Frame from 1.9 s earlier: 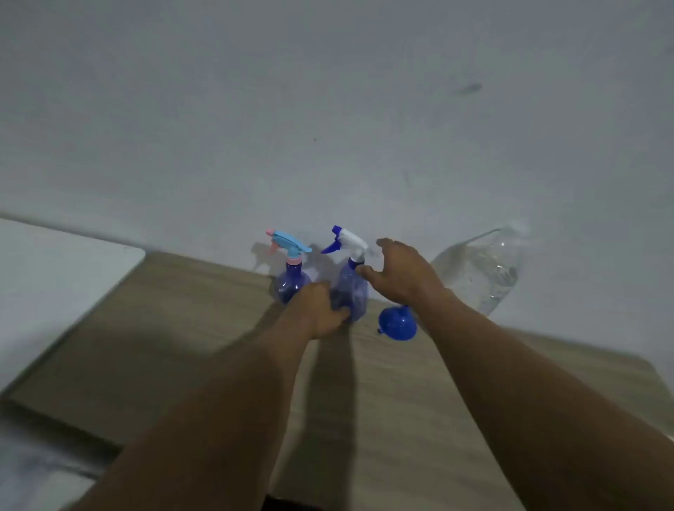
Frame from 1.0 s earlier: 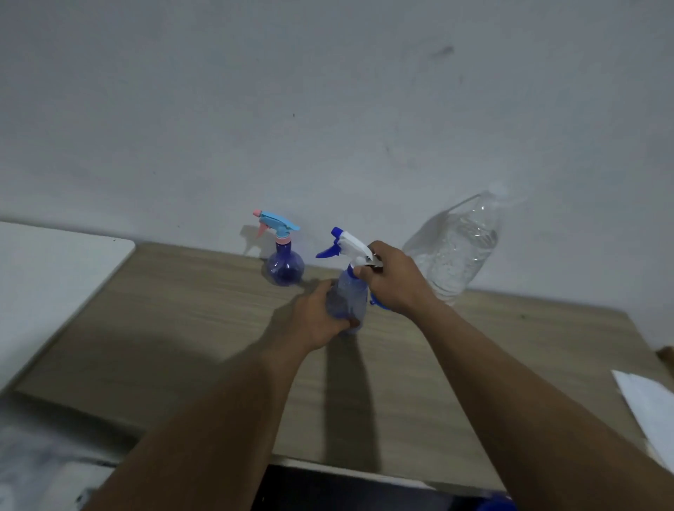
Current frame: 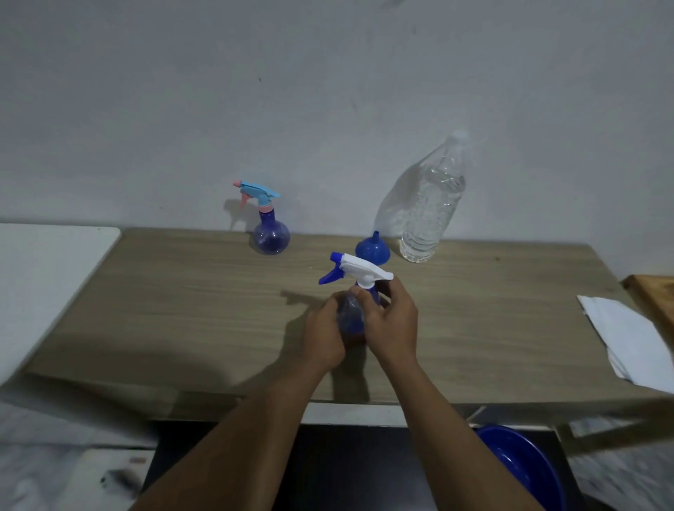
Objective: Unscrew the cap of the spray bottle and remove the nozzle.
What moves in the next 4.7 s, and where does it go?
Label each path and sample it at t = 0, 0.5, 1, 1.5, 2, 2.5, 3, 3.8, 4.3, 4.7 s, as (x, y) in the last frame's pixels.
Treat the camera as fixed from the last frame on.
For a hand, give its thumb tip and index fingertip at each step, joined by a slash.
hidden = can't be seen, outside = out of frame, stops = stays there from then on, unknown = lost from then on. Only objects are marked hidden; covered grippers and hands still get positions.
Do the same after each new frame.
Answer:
translucent blue tapered spray bottle: (352, 317) (354, 320) (350, 315) (348, 312) (347, 309) (346, 310) (349, 312) (353, 307) (345, 300) (345, 300)
white and blue trigger nozzle with tube: (358, 270) (359, 271) (365, 276) (362, 272) (359, 268) (359, 268) (367, 261) (411, 147) (404, 289) (394, 299)
left hand: (360, 321)/(351, 297) (364, 328)/(350, 304) (363, 330)/(349, 293) (361, 337)/(353, 293) (356, 331)/(351, 290) (357, 327)/(345, 283) (356, 329)/(347, 290) (369, 325)/(356, 292) (357, 313)/(339, 280) (358, 312)/(338, 280)
right hand: (357, 290)/(365, 274) (356, 289)/(363, 276) (356, 293)/(363, 275) (356, 291)/(356, 277) (358, 288)/(366, 246) (356, 286)/(363, 246) (367, 278)/(364, 240) (415, 176)/(432, 140) (409, 299)/(417, 289) (405, 307)/(406, 304)

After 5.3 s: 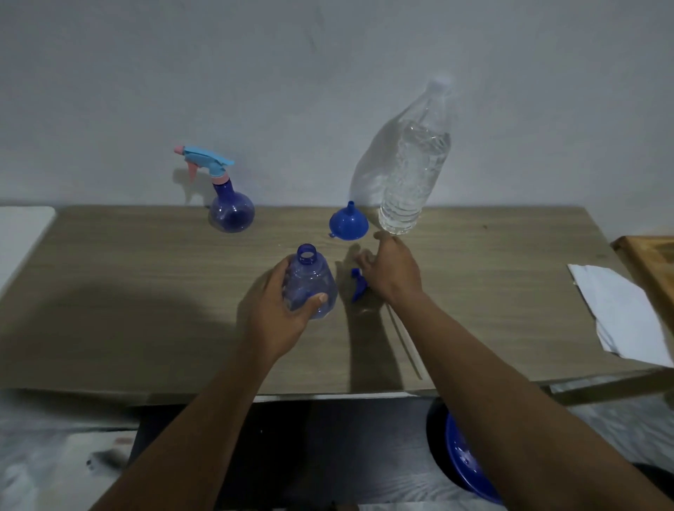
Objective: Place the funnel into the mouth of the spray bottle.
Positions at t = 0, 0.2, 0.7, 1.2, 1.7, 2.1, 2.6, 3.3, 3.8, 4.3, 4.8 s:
blue plastic funnel: (349, 222) (349, 222) (342, 225) (347, 204) (329, 205) (295, 222) (297, 221) (301, 235) stops
left hand: (325, 296)/(299, 257) (320, 295)/(294, 257) (319, 295)/(297, 258) (320, 296)/(296, 257) (318, 297)/(296, 260) (317, 301)/(293, 264) (317, 299)/(293, 262) (318, 299)/(296, 263) (316, 300)/(294, 261) (322, 296)/(291, 260) (348, 324)/(332, 317)
right hand: (361, 252)/(374, 237) (338, 236)/(359, 211) (331, 236)/(351, 212) (333, 205)/(352, 189) (315, 208)/(324, 160) (297, 236)/(317, 204) (295, 251)/(317, 193) (288, 254)/(308, 199) (285, 262)/(309, 191) (284, 257)/(307, 199) (359, 203)/(388, 157)

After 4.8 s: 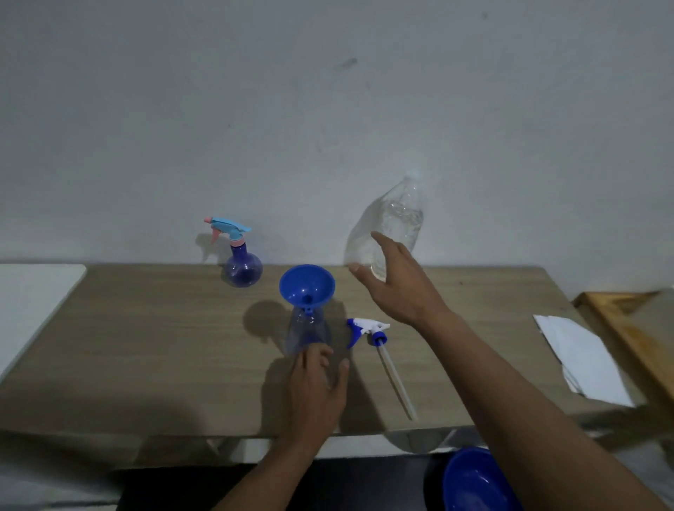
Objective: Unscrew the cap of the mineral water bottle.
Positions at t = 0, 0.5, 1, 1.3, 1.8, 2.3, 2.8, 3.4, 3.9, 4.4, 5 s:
large clear water bottle: (398, 224) (406, 222) (413, 232) (443, 260) (457, 284) (440, 287) stops
small white bottle cap: (413, 175) (419, 167) (417, 184) (446, 207) (480, 234) (475, 232) (471, 231) (468, 227) (496, 224) (469, 345) (448, 372)
left hand: (345, 364)/(332, 357) (420, 266)/(376, 238) (428, 262)/(389, 238) (455, 291)/(414, 264) (484, 296)/(430, 267) (472, 306)/(420, 272) (467, 309)/(418, 275) (465, 309)/(416, 274) (470, 309)/(418, 271) (464, 315)/(415, 275) (457, 322)/(415, 275)
right hand: (354, 262)/(375, 228) (402, 203)/(424, 160) (415, 210)/(421, 174) (444, 235)/(451, 196) (462, 240)/(462, 228) (459, 234)/(467, 230) (460, 236)/(456, 229) (459, 233)/(455, 221) (487, 230)/(478, 208) (467, 349)/(462, 333) (448, 374)/(445, 361)

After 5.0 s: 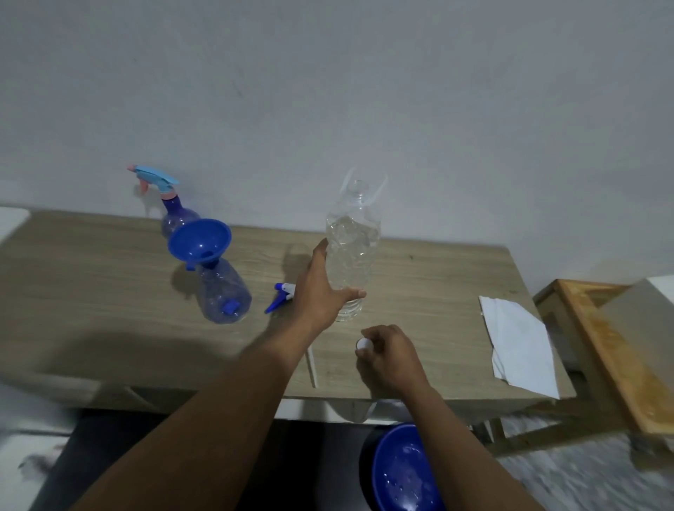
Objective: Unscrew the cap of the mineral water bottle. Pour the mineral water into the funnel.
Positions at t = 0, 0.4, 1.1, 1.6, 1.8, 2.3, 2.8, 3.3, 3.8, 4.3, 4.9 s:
large clear water bottle: (352, 251) (353, 253) (351, 248) (347, 246) (350, 242) (295, 255) (295, 261) (290, 259) (293, 253) (293, 255) (278, 259)
left hand: (367, 293)/(332, 240) (337, 296)/(323, 247) (229, 251)/(164, 216) (227, 250)/(180, 215) (226, 246)/(186, 212) (223, 244)/(196, 221) stops
right hand: (362, 347)/(364, 333) (362, 317)/(376, 292) (325, 252)/(384, 232) (340, 248)/(379, 208) (342, 248)/(377, 195) (294, 263)/(281, 182) (295, 268)/(257, 189) (288, 260)/(240, 184) (290, 254)/(238, 177) (290, 256)/(236, 179) (279, 266)/(245, 189)

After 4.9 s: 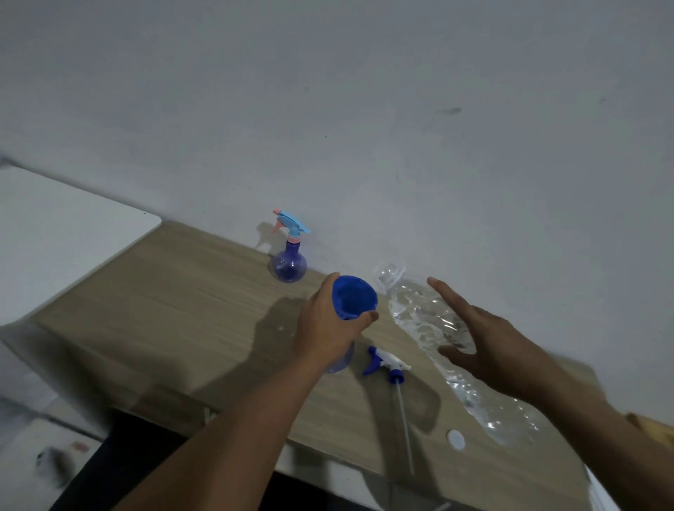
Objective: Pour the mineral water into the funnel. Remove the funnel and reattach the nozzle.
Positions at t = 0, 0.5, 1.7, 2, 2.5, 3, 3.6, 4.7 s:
translucent blue tapered spray bottle: (341, 359) (348, 352) (351, 354) (350, 357) (338, 340) stops
blue plastic funnel: (354, 297) (357, 299) (359, 299) (358, 301) (354, 297) (347, 287) (391, 289) (365, 320)
large clear water bottle: (451, 346) (476, 329) (488, 339) (491, 331) stops
left hand: (380, 312)/(350, 280) (374, 312)/(344, 274) (378, 311)/(344, 271) (381, 315)/(343, 270) (353, 348)/(327, 310) (349, 343)/(338, 319) stops
right hand: (436, 348)/(437, 277) (470, 324)/(534, 284) (471, 337)/(549, 317) (481, 330)/(565, 311) (348, 291)/(386, 250) (327, 302)/(350, 270) (383, 297)/(394, 271) (382, 373)/(383, 366)

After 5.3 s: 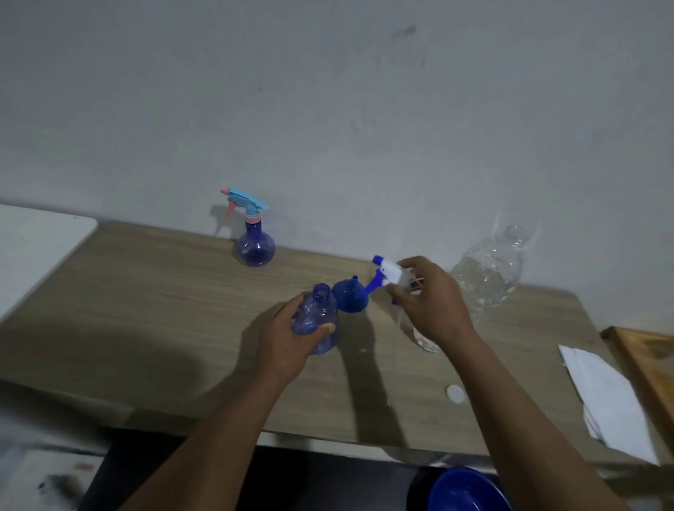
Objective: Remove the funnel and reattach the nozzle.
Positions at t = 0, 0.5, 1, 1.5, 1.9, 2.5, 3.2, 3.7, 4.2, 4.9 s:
white and blue trigger nozzle with tube: (393, 273) (375, 163) (317, 259) (308, 268) (319, 263) (330, 269) (321, 264) (327, 267) stops
right hand: (390, 288)/(396, 270) (368, 177)/(387, 155) (314, 270)/(321, 250) (316, 293)/(305, 251) (313, 294)/(324, 286) (316, 299)/(315, 287) (324, 291)/(320, 283) (317, 297)/(316, 283) (310, 295)/(323, 283) (311, 296)/(322, 284)

